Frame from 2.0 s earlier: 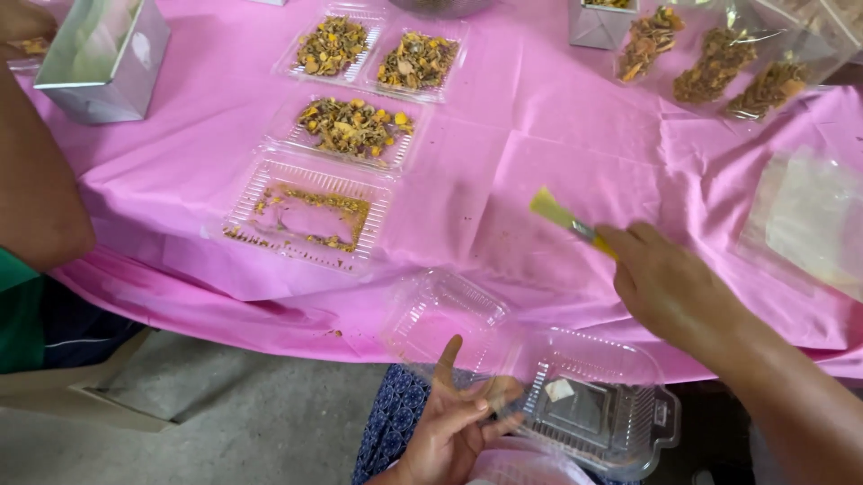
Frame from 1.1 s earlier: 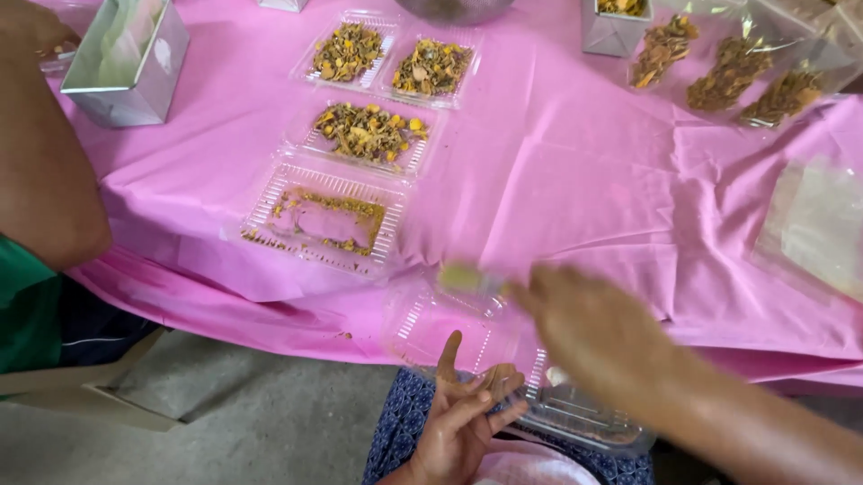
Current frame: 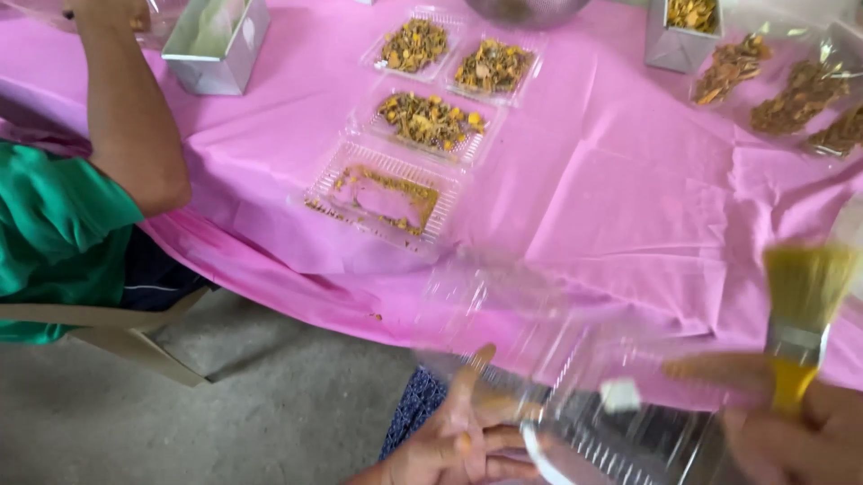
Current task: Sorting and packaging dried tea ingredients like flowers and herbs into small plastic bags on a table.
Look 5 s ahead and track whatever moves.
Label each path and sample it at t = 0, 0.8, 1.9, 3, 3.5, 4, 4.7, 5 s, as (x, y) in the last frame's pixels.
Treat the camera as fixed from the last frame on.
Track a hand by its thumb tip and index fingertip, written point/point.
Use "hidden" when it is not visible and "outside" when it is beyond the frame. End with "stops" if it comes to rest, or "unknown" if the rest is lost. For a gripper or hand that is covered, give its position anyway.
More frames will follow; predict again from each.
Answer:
yellow-handled paintbrush: hidden (437, 218) (750, 188) (733, 169) stops
small clear clamshell container with white sticker: (560, 377) (327, 107) (675, 195) (644, 127) (726, 134) (743, 119) stops
large clear ribbed clamshell container: (405, 159) (405, 159) (405, 159) (417, 157) (407, 148) (401, 157) (536, 146) (574, 159)
heap of dried yellow herbs: (429, 121) (429, 121) (429, 121) (435, 119) (423, 120) (414, 112) (546, 102) (589, 120)
left hand: (461, 440)/(491, 354) (267, 277)/(237, 242) (544, 129)/(552, 124) (380, 108)/(371, 116) (351, 104)/(352, 113) (329, 108)/(339, 98) (475, 71)/(477, 67) (525, 81)/(519, 82)

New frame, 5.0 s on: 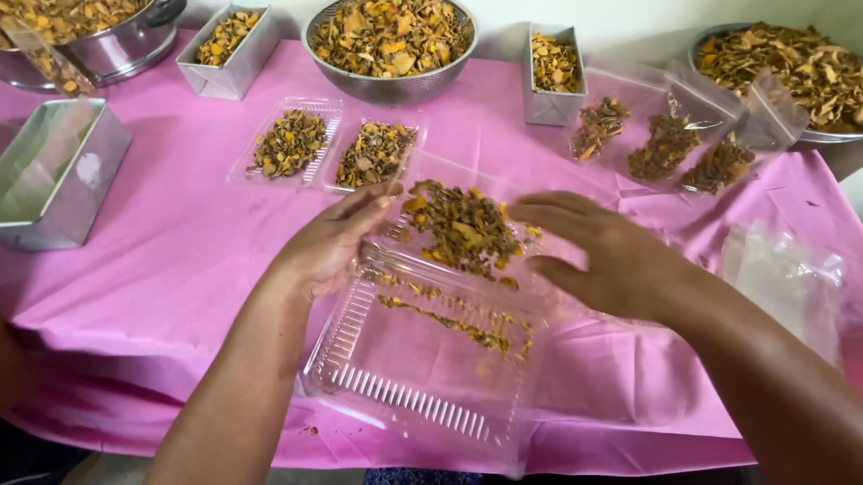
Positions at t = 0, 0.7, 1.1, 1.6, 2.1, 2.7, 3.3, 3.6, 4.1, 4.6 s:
large clear ribbed clamshell container: (448, 283) (436, 314) (414, 323) (368, 323) (415, 304) (431, 310) (424, 303) (418, 292) (415, 294) (376, 298)
heap of dried yellow herbs: (461, 226) (438, 265) (446, 274) (396, 272) (423, 265) (457, 295) (468, 289) (462, 281) (477, 280) (449, 274)
left hand: (382, 203)/(387, 187) (384, 234)/(394, 217) (357, 242)/(368, 221) (301, 250)/(322, 231) (358, 226)/(364, 209) (398, 221)/(406, 205) (395, 220)/(406, 199) (371, 220)/(385, 195) (381, 222)/(389, 191) (327, 219)/(338, 195)
right hand: (537, 265)/(510, 218) (459, 274)/(427, 257) (476, 250)/(450, 227) (528, 269)/(507, 251) (446, 256)/(431, 243) (428, 274)/(404, 261) (475, 280)/(453, 264) (492, 309)/(450, 274) (484, 268)/(443, 257) (522, 237)/(507, 217)

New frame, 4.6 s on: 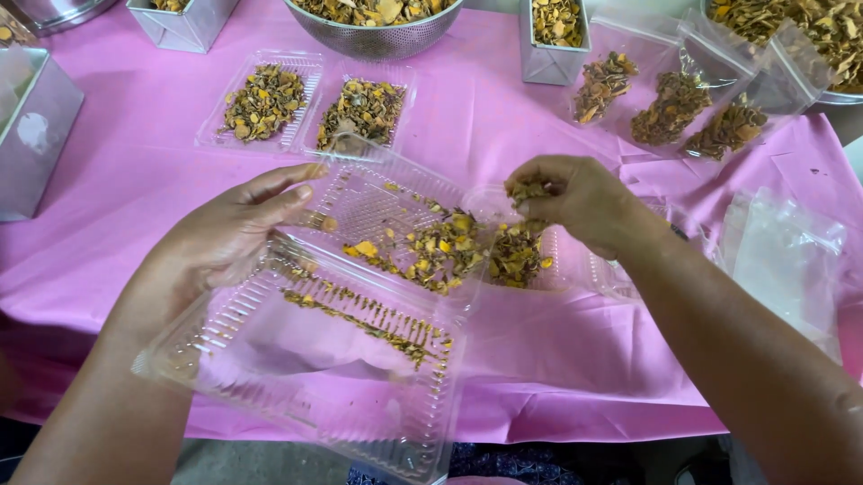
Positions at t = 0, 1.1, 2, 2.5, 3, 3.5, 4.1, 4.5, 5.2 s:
large clear ribbed clamshell container: (367, 276) (427, 276) (422, 262) (415, 256) (407, 261) (398, 265) (385, 268) (378, 270) (421, 259)
heap of dried yellow herbs: (445, 249) (489, 277) (485, 267) (484, 261) (478, 254) (471, 257) (512, 257) (512, 257) (490, 258)
left hand: (310, 189)/(322, 161) (399, 188)/(412, 157) (385, 176)/(398, 145) (379, 173)/(387, 138) (363, 173)/(372, 135) (359, 181)/(375, 141) (334, 188)/(343, 151) (330, 183)/(335, 149) (385, 167)/(390, 127)
right hand: (523, 208)/(507, 186) (496, 252)/(457, 247) (490, 278)/(469, 253) (492, 278)/(479, 258) (494, 253)/(477, 247) (487, 244)/(470, 239) (531, 207)/(514, 193) (507, 212)/(483, 200) (493, 264)/(484, 244)

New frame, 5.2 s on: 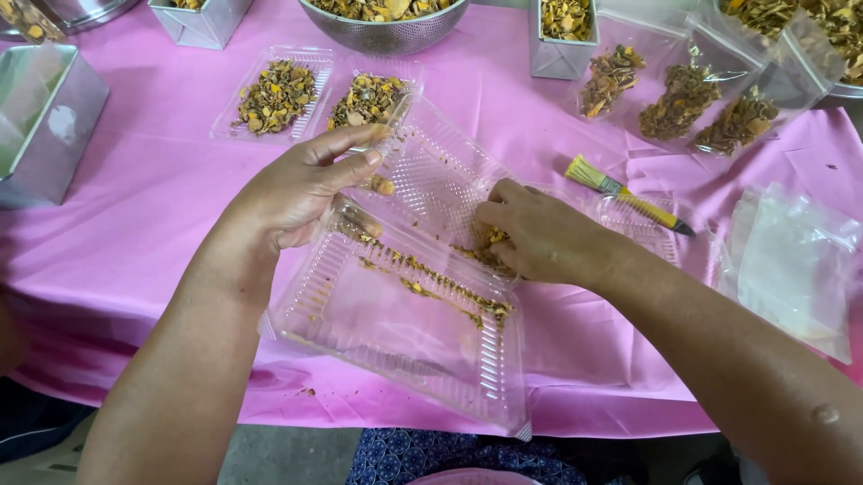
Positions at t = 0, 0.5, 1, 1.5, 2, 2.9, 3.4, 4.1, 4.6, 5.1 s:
large clear ribbed clamshell container: (421, 245) (419, 249) (401, 256) (395, 260) (408, 255) (414, 250) (416, 250) (415, 255) (386, 268) (358, 280)
heap of dried yellow herbs: (491, 247) (491, 250) (508, 251) (508, 251) (483, 258) (477, 250) (477, 254) (498, 240) stops
left hand: (386, 154)/(393, 116) (369, 159)/(379, 125) (365, 179)/(369, 144) (358, 172)/(363, 137) (360, 163)/(365, 132) (363, 163)/(369, 132) (365, 159)/(369, 125) (359, 175)/(371, 144) (334, 187)/(351, 158) (303, 202)/(324, 172)
right hand: (495, 253)/(486, 234) (498, 246)/(487, 231) (510, 214)/(497, 208) (503, 199)/(494, 196) (488, 258)/(479, 246) (485, 264)/(476, 248) (494, 256)/(484, 241) (500, 234)/(489, 232) (529, 199)/(517, 189) (531, 251)/(511, 245)

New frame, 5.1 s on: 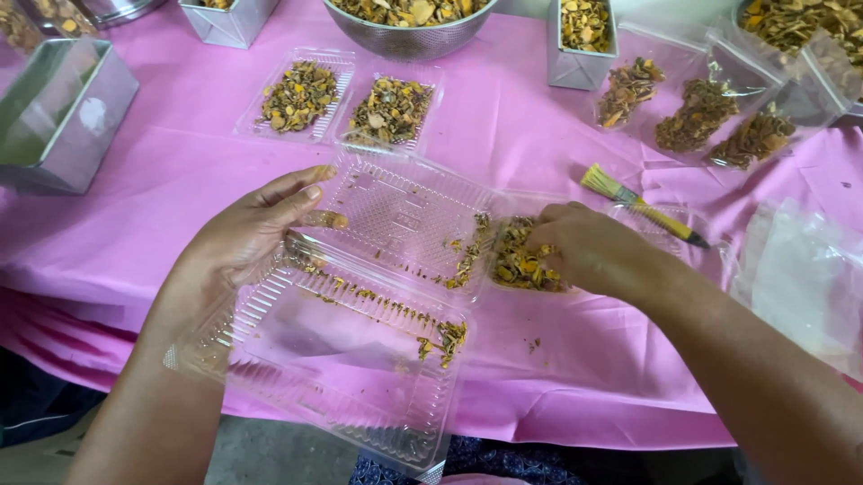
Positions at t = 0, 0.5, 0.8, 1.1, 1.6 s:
large clear ribbed clamshell container: (378, 276) (316, 285) (302, 280) (327, 271) (339, 276)
left hand: (331, 197)/(349, 169) (246, 225)/(262, 204) (239, 226)/(244, 201) (265, 218)/(266, 203) (270, 220)/(272, 206)
right hand: (546, 255)/(526, 249) (556, 287)/(536, 272) (573, 320)/(517, 293) (562, 385)/(511, 352) (541, 373)/(524, 368)

